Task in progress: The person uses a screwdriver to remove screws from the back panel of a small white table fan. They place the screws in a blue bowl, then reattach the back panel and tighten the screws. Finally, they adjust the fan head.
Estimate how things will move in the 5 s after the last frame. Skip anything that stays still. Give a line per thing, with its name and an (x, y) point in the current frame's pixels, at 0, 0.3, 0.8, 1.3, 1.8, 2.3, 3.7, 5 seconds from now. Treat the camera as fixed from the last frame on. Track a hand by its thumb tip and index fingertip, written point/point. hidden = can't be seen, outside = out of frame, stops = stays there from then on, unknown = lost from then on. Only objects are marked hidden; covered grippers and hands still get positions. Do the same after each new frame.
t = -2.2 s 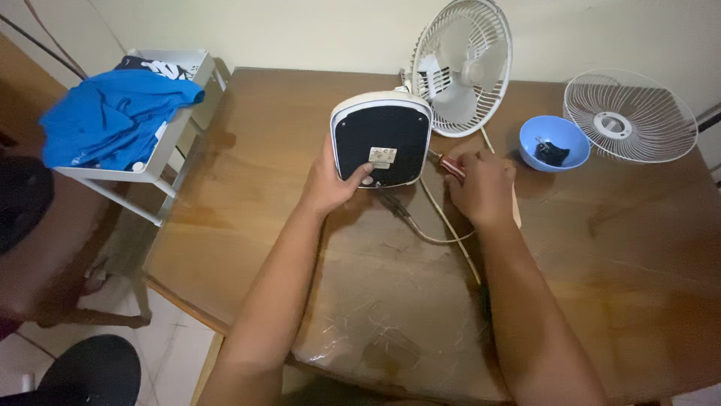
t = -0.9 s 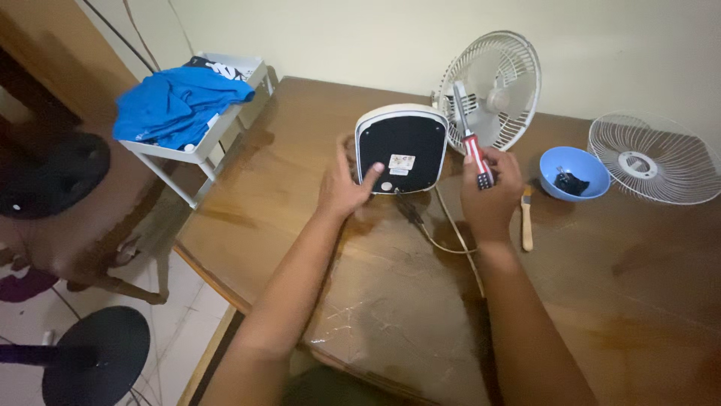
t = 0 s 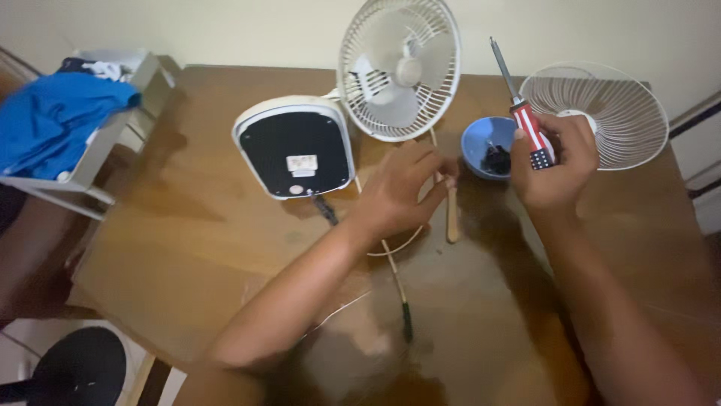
screwdriver with stars-and-stripes handle: (523, 113) (542, 107) (540, 116) (520, 127) (525, 128) (521, 129) (518, 128) (422, 191)
left hand: (448, 186)/(449, 171) (474, 179)/(487, 164) (454, 191)/(474, 180) (466, 177)/(469, 178) (479, 170)/(481, 167) (475, 169)/(471, 174) (484, 163)/(483, 161) (353, 158)/(359, 148)
right hand: (521, 133)/(534, 124) (540, 127)/(550, 119) (536, 135)/(550, 129) (519, 143)/(532, 134) (523, 148)/(537, 136) (520, 146)/(534, 136) (518, 148)/(534, 135) (432, 207)/(440, 184)

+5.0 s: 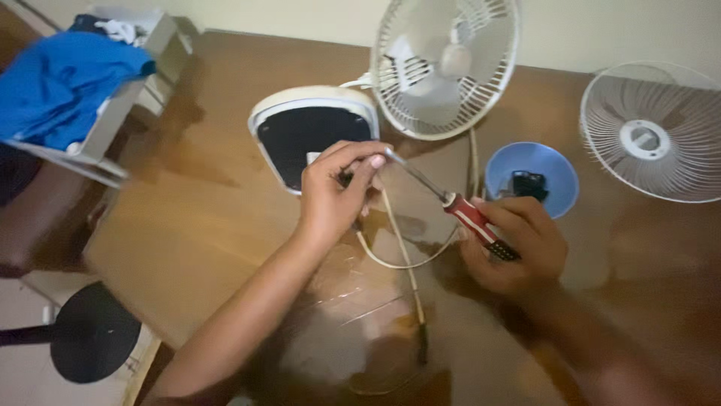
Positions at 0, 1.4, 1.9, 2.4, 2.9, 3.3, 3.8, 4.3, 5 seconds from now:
small white table fan: (315, 133) (315, 133) (315, 133) (315, 133) (315, 133) (315, 133) (315, 133) (315, 133) (334, 119)
screwdriver with stars-and-stripes handle: (457, 205) (432, 217) (428, 209) (416, 197) (395, 208) (389, 226) (395, 210) (396, 199) (396, 189)
small metal screw: (388, 151) (358, 182) (358, 161) (353, 138) (357, 122) (364, 128) (375, 111) (372, 107) (348, 104)
left hand: (380, 159)/(388, 147) (346, 181)/(356, 175) (352, 163)/(364, 152) (370, 159)/(361, 121) (374, 150)/(348, 113) (375, 147)/(358, 119) (386, 142)/(366, 107) (377, 137)/(365, 99) (343, 120)/(312, 57)
right hand: (467, 224)/(480, 201) (446, 237)/(451, 211) (440, 230)/(447, 209) (426, 221)/(431, 196) (390, 231)/(403, 200) (388, 247)/(399, 219) (397, 234)/(406, 209) (399, 224)/(407, 198) (399, 216)/(409, 188)

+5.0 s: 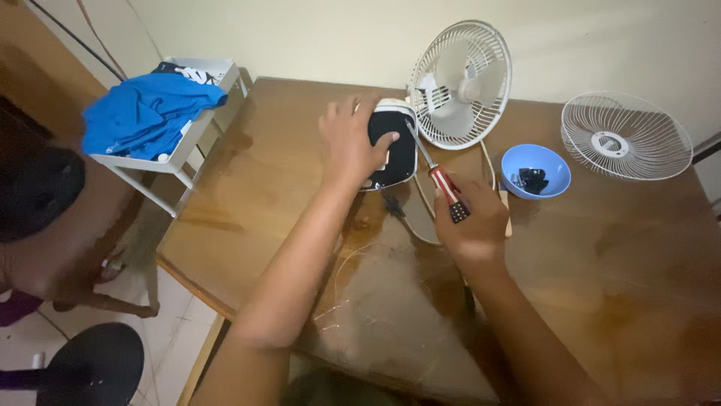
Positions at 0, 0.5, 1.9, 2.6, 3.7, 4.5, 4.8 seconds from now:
screwdriver with stars-and-stripes handle: (438, 176) (450, 150) (471, 123) stops
left hand: (395, 137)/(380, 95) (394, 126)/(377, 93) (390, 127)/(392, 91) (390, 129)/(391, 92) (393, 132)/(393, 97) stops
right hand: (441, 194)/(447, 175) (453, 169)/(461, 145) (484, 131)/(502, 115) (486, 128)/(503, 117) (497, 135)/(507, 132) (493, 133)/(513, 120) (497, 125)/(505, 128)

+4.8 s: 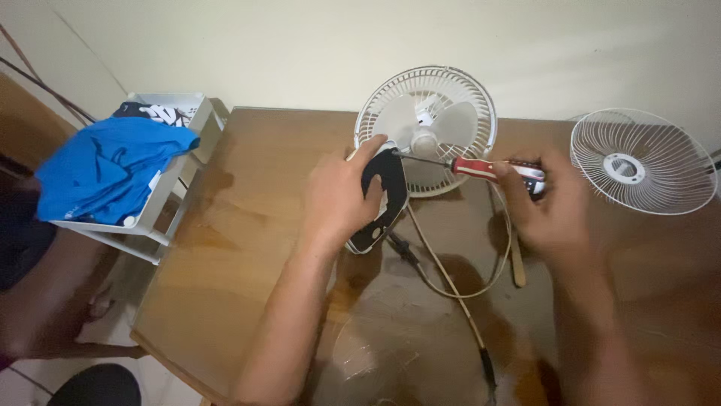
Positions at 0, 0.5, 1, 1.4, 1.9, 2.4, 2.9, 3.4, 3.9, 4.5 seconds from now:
right hand: (498, 167)/(507, 168) (490, 179)/(510, 163) (490, 179)/(509, 163) (486, 190)/(509, 166) (497, 173)/(499, 168) (492, 174)/(501, 166) (487, 182)/(507, 163) (486, 181)/(507, 164) (493, 171)/(499, 168) (488, 171)/(502, 165)

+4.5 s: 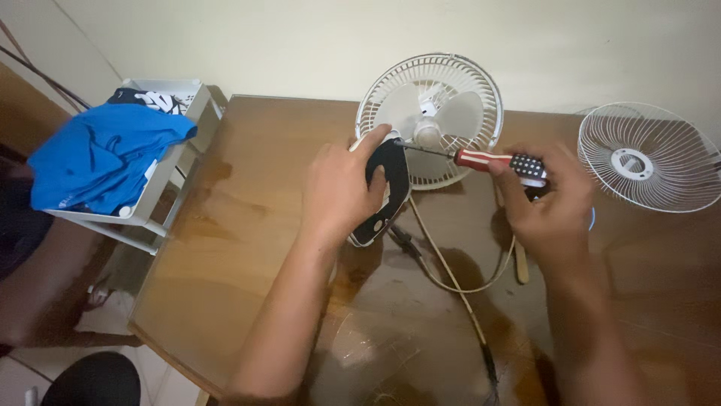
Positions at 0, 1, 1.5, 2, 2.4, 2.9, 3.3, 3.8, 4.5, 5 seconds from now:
screwdriver with stars-and-stripes handle: (472, 159) (471, 164) (471, 165) (463, 169) (467, 169) (478, 165) (564, 149) (627, 162) (629, 167) (616, 165)
left hand: (379, 173)/(385, 127) (381, 174)/(389, 127) (377, 178)/(385, 128) (379, 181)/(387, 129) (381, 182)/(389, 131) (376, 180)/(383, 132) (461, 217)/(478, 182) (530, 226)/(535, 217) (514, 226)/(513, 218) (543, 206)/(551, 202)
right hand: (494, 164)/(508, 158) (497, 166)/(506, 167) (490, 171)/(503, 165) (474, 178)/(489, 161) (485, 172)/(489, 166) (498, 172)/(499, 164) (592, 154)/(593, 148) (654, 161)/(655, 159) (653, 171)/(656, 170) (636, 166)/(638, 161)

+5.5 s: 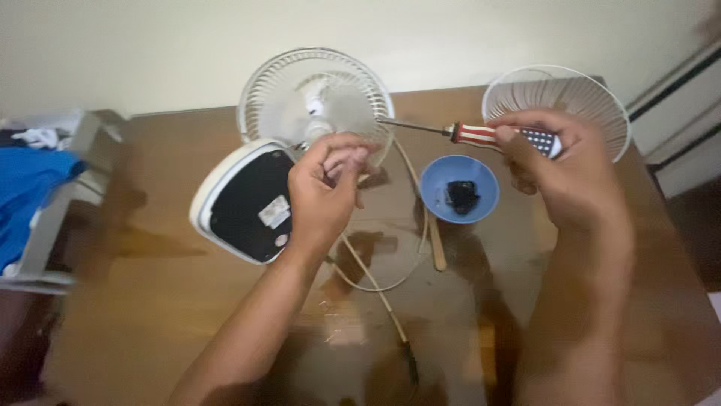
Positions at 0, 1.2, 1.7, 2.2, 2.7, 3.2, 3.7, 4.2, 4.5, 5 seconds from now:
screwdriver with stars-and-stripes handle: (472, 135) (400, 154) (361, 166) (326, 221) (302, 257) (286, 262) (282, 265) (283, 264) (277, 267) (285, 261)
small metal screw: hidden (277, 155) (238, 157) (210, 202) (231, 218) (212, 220) (210, 220) (213, 214) (212, 217) (192, 232)
left hand: (363, 152)/(364, 144) (263, 157)/(275, 152) (227, 162)/(240, 147) (192, 210)/(235, 187) (225, 227)/(258, 204) (230, 235)/(241, 199) (235, 235)/(244, 200) (240, 233)/(249, 199) (234, 233)/(245, 198) (226, 236)/(168, 206)
right hand: (497, 137)/(493, 129) (429, 146)/(432, 152) (399, 187)/(397, 154) (356, 251)/(349, 209) (336, 284)/(330, 253) (316, 287)/(306, 256) (314, 291)/(307, 259) (314, 292)/(306, 258) (311, 295)/(298, 261) (309, 287)/(318, 254)

